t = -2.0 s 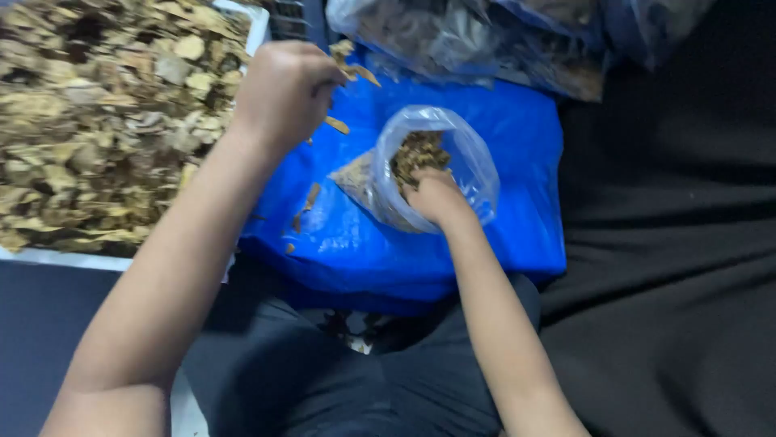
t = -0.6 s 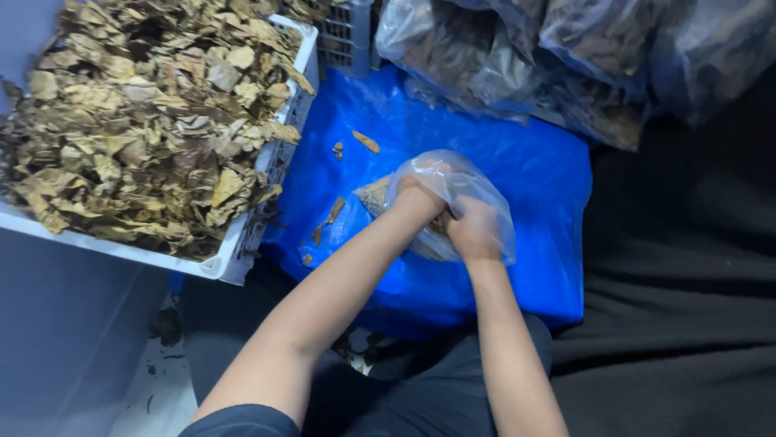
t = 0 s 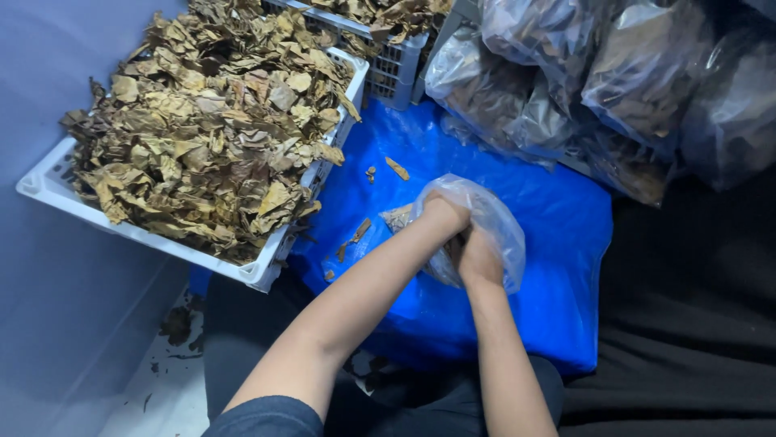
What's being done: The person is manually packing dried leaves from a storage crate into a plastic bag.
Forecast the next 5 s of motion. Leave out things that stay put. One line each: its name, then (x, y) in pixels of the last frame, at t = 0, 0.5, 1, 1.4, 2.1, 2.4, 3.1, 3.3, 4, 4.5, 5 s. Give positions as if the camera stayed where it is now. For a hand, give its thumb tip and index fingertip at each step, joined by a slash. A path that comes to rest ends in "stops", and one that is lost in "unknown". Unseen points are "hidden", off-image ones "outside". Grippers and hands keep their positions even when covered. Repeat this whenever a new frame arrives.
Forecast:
handful of dried leaves: hidden hidden hidden hidden (236, 6) outside (425, 130) (485, 193) hidden hidden hidden
left hand: (491, 233)/(475, 226) (489, 244)/(472, 234) (301, 47)/(290, 50) (238, 37)/(246, 30) (213, 19)/(232, 15) outside/(245, 0) (422, 115)/(439, 113) (480, 184)/(496, 192) (488, 205)/(481, 198) (488, 215)/(478, 210) (498, 211)/(485, 208)
right hand: (453, 226)/(455, 220) (479, 226)/(475, 214) (463, 241)/(470, 229) (465, 242)/(470, 228) (466, 243)/(470, 228) (463, 240)/(469, 227) (467, 241)/(469, 224) (461, 236)/(469, 221) (469, 236)/(488, 229) (469, 232)/(474, 227) (469, 229)/(475, 236)

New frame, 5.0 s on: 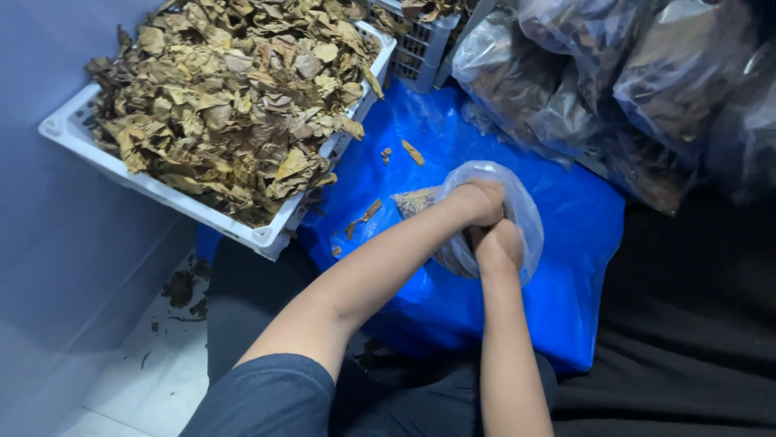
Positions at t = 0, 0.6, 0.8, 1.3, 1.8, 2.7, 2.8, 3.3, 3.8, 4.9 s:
handful of dried leaves: hidden hidden hidden hidden (199, 67) (203, 12) (218, 34) (212, 25) hidden hidden
left hand: (509, 205)/(495, 201) (451, 190)/(452, 192) (354, 109)/(337, 122) (182, 90)/(205, 57) (184, 74)/(203, 67) (181, 15)/(175, 2) (197, 48)/(208, 12) (209, 23)/(221, 16) unknown
right hand: (478, 220)/(483, 228) (474, 213)/(480, 214) (475, 217)/(480, 216) (475, 216)/(480, 215) (476, 216)/(482, 213) (478, 216)/(484, 214) (478, 216)/(484, 213) (477, 217)/(483, 215) (474, 215)/(482, 211) (487, 220)/(495, 205)

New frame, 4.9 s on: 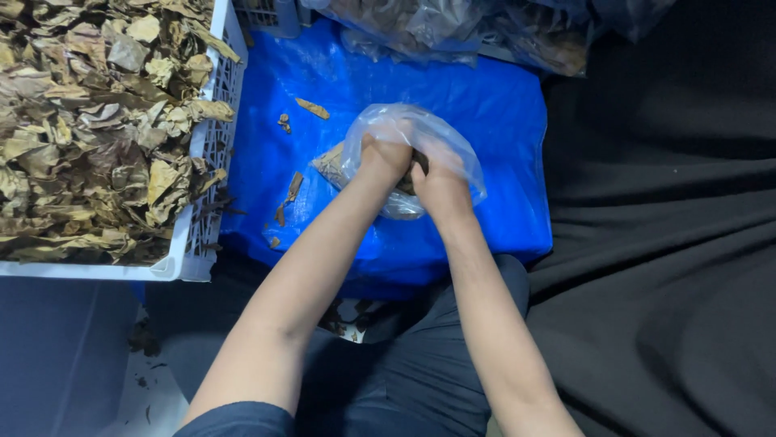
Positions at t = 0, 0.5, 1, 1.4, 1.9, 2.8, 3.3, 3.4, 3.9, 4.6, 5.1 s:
clear plastic bag of leaves: (404, 163) (403, 168) (413, 165) (409, 175) (411, 175) (409, 179) (415, 168) stops
handful of dried leaves: hidden hidden hidden hidden hidden hidden hidden hidden hidden (34, 58) (2, 17)
left hand: (407, 139)/(417, 136) (398, 140)/(405, 143) (415, 136)/(422, 135) (416, 142)/(413, 142) (422, 152)/(417, 151) (417, 173)/(407, 166) (285, 139)/(275, 141) (181, 89)/(183, 93) (21, 79)/(42, 56) (14, 86)/(31, 77) outside/(4, 6)
right hand: (410, 167)/(414, 148) (421, 173)/(418, 154) (423, 176)/(421, 159) (425, 170)/(424, 164) (419, 160)/(427, 149) (413, 162)/(416, 164) (419, 164)/(415, 157) stops

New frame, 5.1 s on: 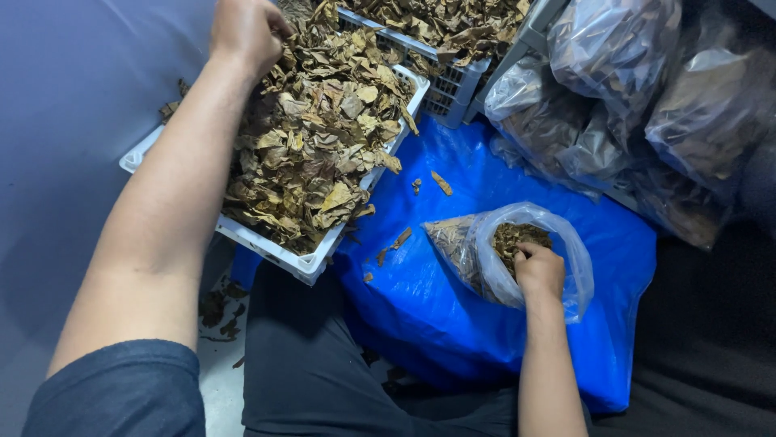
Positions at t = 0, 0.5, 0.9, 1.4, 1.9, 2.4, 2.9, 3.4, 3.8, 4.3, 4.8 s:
handful of dried leaves: (286, 44) (435, 167) (549, 261) (536, 251) hidden hidden hidden hidden hidden hidden hidden

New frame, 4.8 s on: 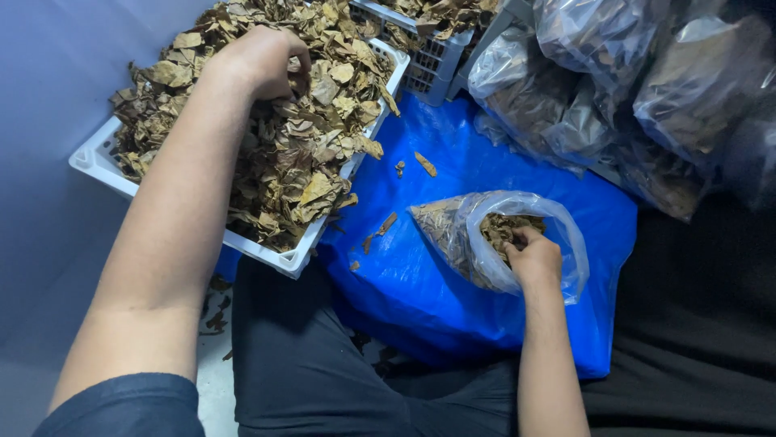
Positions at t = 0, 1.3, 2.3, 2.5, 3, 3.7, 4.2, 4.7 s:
clear plastic bag of leaves: (507, 242) (509, 242) (508, 241) (507, 240) (509, 233) (511, 227) (503, 223) (504, 227)
handful of dried leaves: hidden (278, 63) (289, 23) (343, 30) (537, 225) (525, 232) hidden hidden
left hand: (282, 105)/(305, 77) (263, 82)/(277, 62) (270, 33)/(292, 24) (331, 47)/(351, 42) (512, 212)/(520, 219) (510, 214)/(509, 211) (517, 203)/(510, 208) (515, 224)/(513, 224)
right hand: (510, 250)/(518, 235) (511, 249)/(520, 234) (510, 249)/(519, 236) (509, 248)/(518, 234) (511, 241)/(516, 234) (512, 239)/(523, 228) (519, 224)/(520, 222) (510, 228)/(517, 222)

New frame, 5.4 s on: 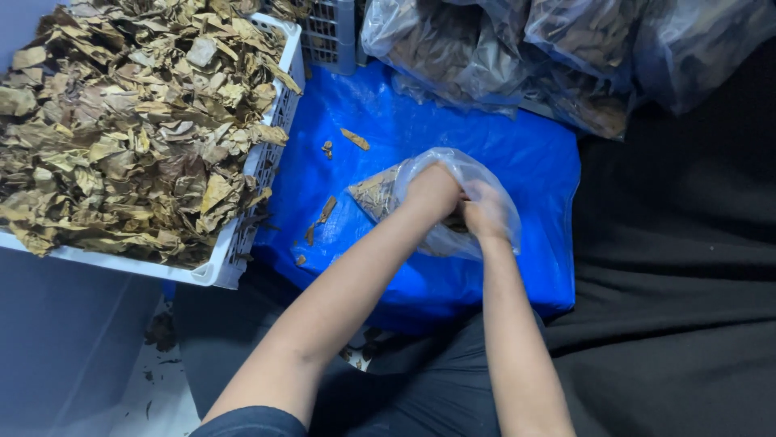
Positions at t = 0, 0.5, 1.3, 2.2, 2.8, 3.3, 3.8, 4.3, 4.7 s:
clear plastic bag of leaves: (441, 203) (449, 197) (450, 194) (449, 202) (449, 203) (449, 201) (450, 193) stops
handful of dried leaves: hidden hidden hidden hidden (230, 61) (216, 38) (306, 24) (491, 193) hidden
left hand: (453, 189)/(451, 191) (457, 171)/(460, 176) (429, 171)/(429, 180) (215, 65)/(185, 32) (215, 78)/(229, 61) (198, 46)/(210, 35) (287, 26)/(294, 12) (466, 191)/(469, 189) (466, 183)/(466, 188)

